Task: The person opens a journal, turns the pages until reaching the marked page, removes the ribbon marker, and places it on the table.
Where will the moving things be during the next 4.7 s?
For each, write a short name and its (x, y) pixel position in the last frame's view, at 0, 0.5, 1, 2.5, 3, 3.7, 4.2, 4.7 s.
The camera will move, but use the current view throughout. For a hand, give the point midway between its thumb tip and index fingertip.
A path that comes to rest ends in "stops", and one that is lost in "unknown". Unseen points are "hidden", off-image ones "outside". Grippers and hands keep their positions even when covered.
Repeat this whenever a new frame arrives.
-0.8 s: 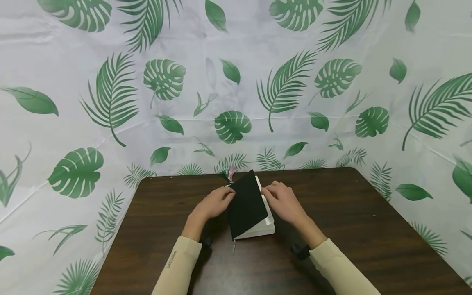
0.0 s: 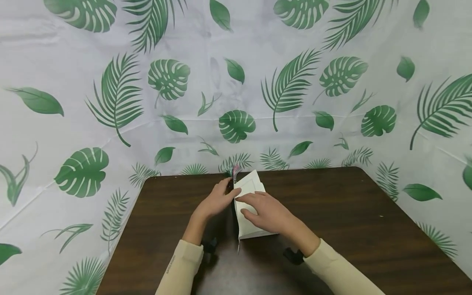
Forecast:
black-covered journal: (249, 206) (241, 207) (237, 206) (235, 208) (235, 209) (235, 208) stops
left hand: (238, 182) (223, 186) (213, 193) (213, 192) (212, 191) (212, 190) (216, 191) (222, 190)
right hand: (242, 205) (247, 205) (248, 192) (245, 226) (254, 226) (263, 225) (255, 200) (232, 222)

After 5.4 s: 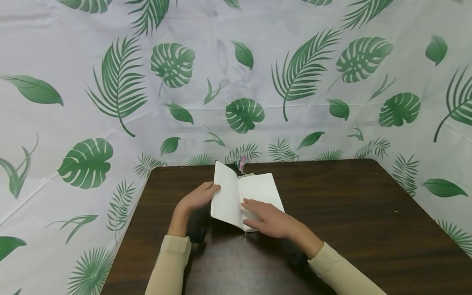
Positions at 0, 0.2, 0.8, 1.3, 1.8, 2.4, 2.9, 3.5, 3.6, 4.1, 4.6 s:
right hand: (245, 212) (250, 217) (260, 220) (260, 220) (265, 220) (270, 194) (244, 202) (240, 207) (242, 206) (253, 218) (263, 221)

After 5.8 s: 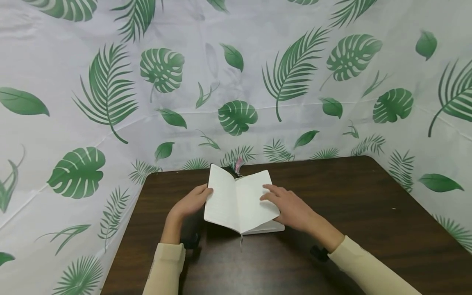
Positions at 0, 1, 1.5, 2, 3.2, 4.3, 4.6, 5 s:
cream bookmark with teal tassel: hidden (246, 197) (246, 197) (247, 203) (247, 199) (290, 185) (291, 188) (289, 193)
left hand: (218, 188) (217, 183) (212, 191) (212, 191) (212, 179) (209, 177) stops
right hand: (269, 209) (239, 216) (245, 215) (259, 199) (256, 189) (298, 177) (300, 182) (300, 184)

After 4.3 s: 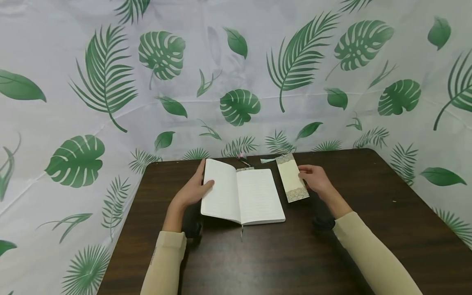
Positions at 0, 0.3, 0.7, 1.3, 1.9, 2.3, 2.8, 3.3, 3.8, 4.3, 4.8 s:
left hand: (211, 168) (210, 169) (211, 168) (210, 168) (211, 170) (212, 170) (210, 170) (211, 170) (210, 169) (211, 169) (221, 175)
right hand: (300, 169) (301, 175) (301, 177) (258, 197) (252, 214) (254, 214) (265, 219) (268, 200) (255, 198) (238, 203) (234, 209)

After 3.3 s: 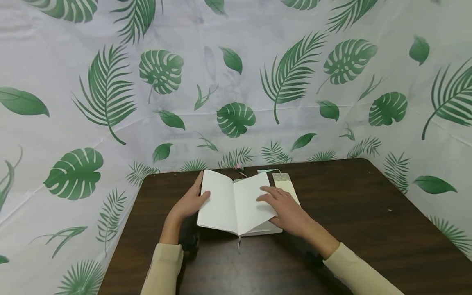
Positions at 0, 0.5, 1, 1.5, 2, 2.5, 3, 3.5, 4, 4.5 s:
left hand: (208, 179) (207, 179) (208, 178) (218, 185) (216, 192) stops
right hand: (265, 209) (251, 207) (235, 212) (230, 218) (243, 218) (253, 225) (254, 224) (256, 225) (258, 226) (266, 225)

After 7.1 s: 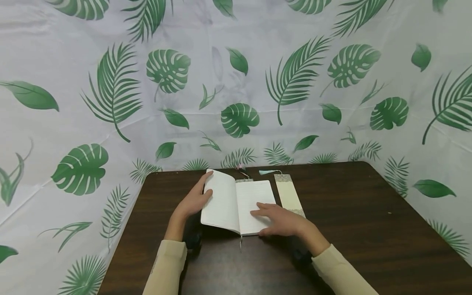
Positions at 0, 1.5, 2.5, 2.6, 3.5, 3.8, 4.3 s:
right hand: (257, 223) (265, 198) (238, 225) (238, 225) (252, 225) (254, 224) (263, 225)

